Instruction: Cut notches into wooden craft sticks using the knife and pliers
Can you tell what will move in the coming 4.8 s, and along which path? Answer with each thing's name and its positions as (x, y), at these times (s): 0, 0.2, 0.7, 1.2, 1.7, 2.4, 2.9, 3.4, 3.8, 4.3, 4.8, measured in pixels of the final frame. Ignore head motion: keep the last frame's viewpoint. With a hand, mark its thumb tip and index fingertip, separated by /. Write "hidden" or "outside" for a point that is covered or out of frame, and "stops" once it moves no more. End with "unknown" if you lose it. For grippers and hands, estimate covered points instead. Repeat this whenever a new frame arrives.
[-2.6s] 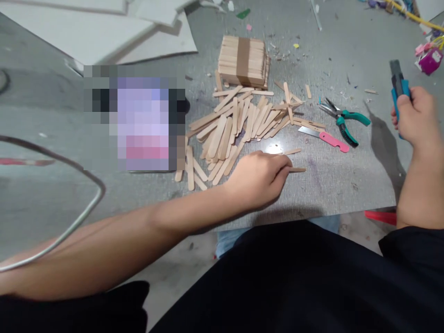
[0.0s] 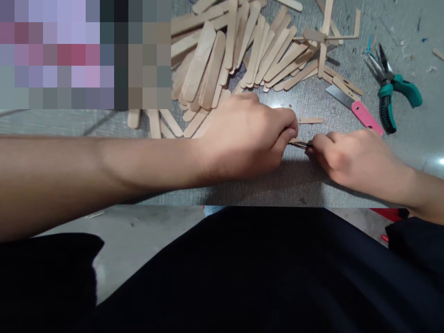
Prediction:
blue utility knife: (314, 148) (313, 149) (314, 149) (311, 149) (309, 150) (306, 151) (304, 151) (305, 152) (306, 152) (306, 147) (299, 151)
left hand: (290, 130)/(288, 138) (289, 130)/(286, 138) (290, 129)/(287, 136) (288, 130)/(279, 137) (285, 128)/(274, 137) (276, 131)/(269, 140) (281, 129)/(270, 140) (281, 128)/(273, 140) (286, 128)/(273, 142) (273, 128)/(288, 122) (271, 131)/(283, 129)

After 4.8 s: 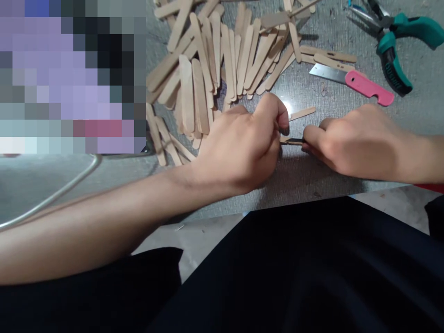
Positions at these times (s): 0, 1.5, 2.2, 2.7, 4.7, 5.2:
blue utility knife: (304, 142) hidden hidden hidden (402, 51) (428, 48)
wooden craft stick: (289, 142) (289, 145) (292, 148) (292, 143) hidden (288, 118)
left hand: (268, 132)/(281, 126) (272, 138)/(284, 140) (271, 153)/(285, 152) (267, 151)/(278, 153) unknown
right hand: (314, 142)/(320, 142) (329, 134)/(327, 146) (327, 140)/(334, 154) (328, 136)/(343, 154) (318, 111)/(382, 56) (361, 109)/(417, 30)

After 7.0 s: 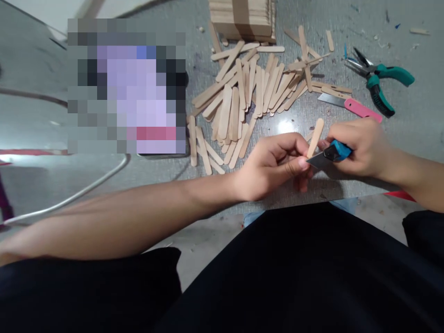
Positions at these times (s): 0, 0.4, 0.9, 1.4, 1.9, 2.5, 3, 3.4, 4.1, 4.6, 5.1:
wooden craft stick: (314, 143) (315, 151) (316, 157) (314, 163) (316, 161) (319, 154) (317, 149) (317, 151) (314, 151) (315, 157) (320, 156)
left hand: (322, 163)/(299, 167) (320, 171)/(301, 172) (326, 184)/(297, 173) (308, 177)/(293, 180) (301, 177)/(291, 182) (310, 166)/(295, 169) (325, 168)/(301, 171) (325, 176)/(301, 174) (323, 181)/(299, 175) (320, 185)/(294, 182) (320, 187)/(294, 178)
right hand: (322, 151)/(337, 154) (319, 156)/(333, 157) (313, 161)/(337, 158) (310, 162)/(342, 158) (308, 161)/(342, 160) (317, 158)/(336, 163) (319, 153)/(335, 160) (314, 150)/(330, 159) (309, 155)/(335, 159) (314, 157)/(328, 164) (315, 161)/(331, 164)

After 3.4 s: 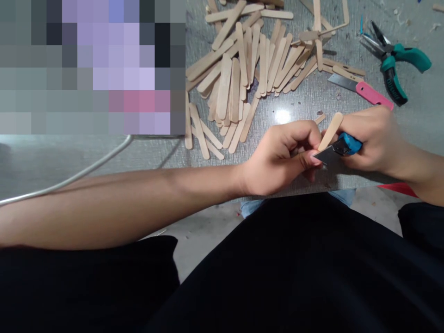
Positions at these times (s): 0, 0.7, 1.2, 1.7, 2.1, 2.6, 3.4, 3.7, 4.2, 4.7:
blue utility knife: (345, 145) (345, 144) (344, 148) (341, 149) (345, 146) (355, 147) (368, 119) (346, 133) (329, 139) hidden
wooden craft stick: (328, 136) (326, 136) (326, 143) (330, 142) (326, 128) (313, 115) (317, 143) (312, 135) stops
left hand: (337, 163)/(308, 161) (336, 168)/(307, 162) (329, 173)/(301, 169) (328, 175)/(301, 165) (335, 157)/(305, 155) (335, 139)/(305, 125) (303, 136)/(306, 139) (290, 134)/(296, 137) (296, 138)/(299, 143) (296, 140)/(300, 145)
right hand: (322, 137)/(336, 148) (318, 141)/(342, 147) (321, 145)/(333, 153) (322, 149)/(337, 153) (322, 147)/(342, 152) (320, 153)/(329, 154) (341, 133)/(343, 116) (343, 134)/(353, 144) (342, 134)/(344, 148) (344, 135)/(346, 152)

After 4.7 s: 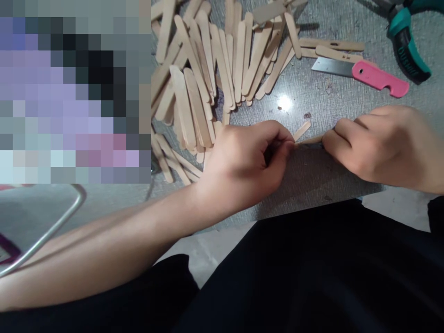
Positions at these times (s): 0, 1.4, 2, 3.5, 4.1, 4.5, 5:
wooden craft stick: (307, 142) (303, 145) (303, 144) (303, 145) (300, 147) stops
left hand: (287, 150)/(291, 156) (286, 147)/(292, 155) (277, 145)/(287, 151) (283, 146)/(285, 154) (283, 148)/(282, 156) stops
right hand: (346, 135)/(350, 154) (362, 124)/(347, 148) (351, 135)/(346, 145) (365, 129)/(354, 151) (368, 128)/(346, 148) (360, 132)/(340, 145) (368, 130)/(344, 146)

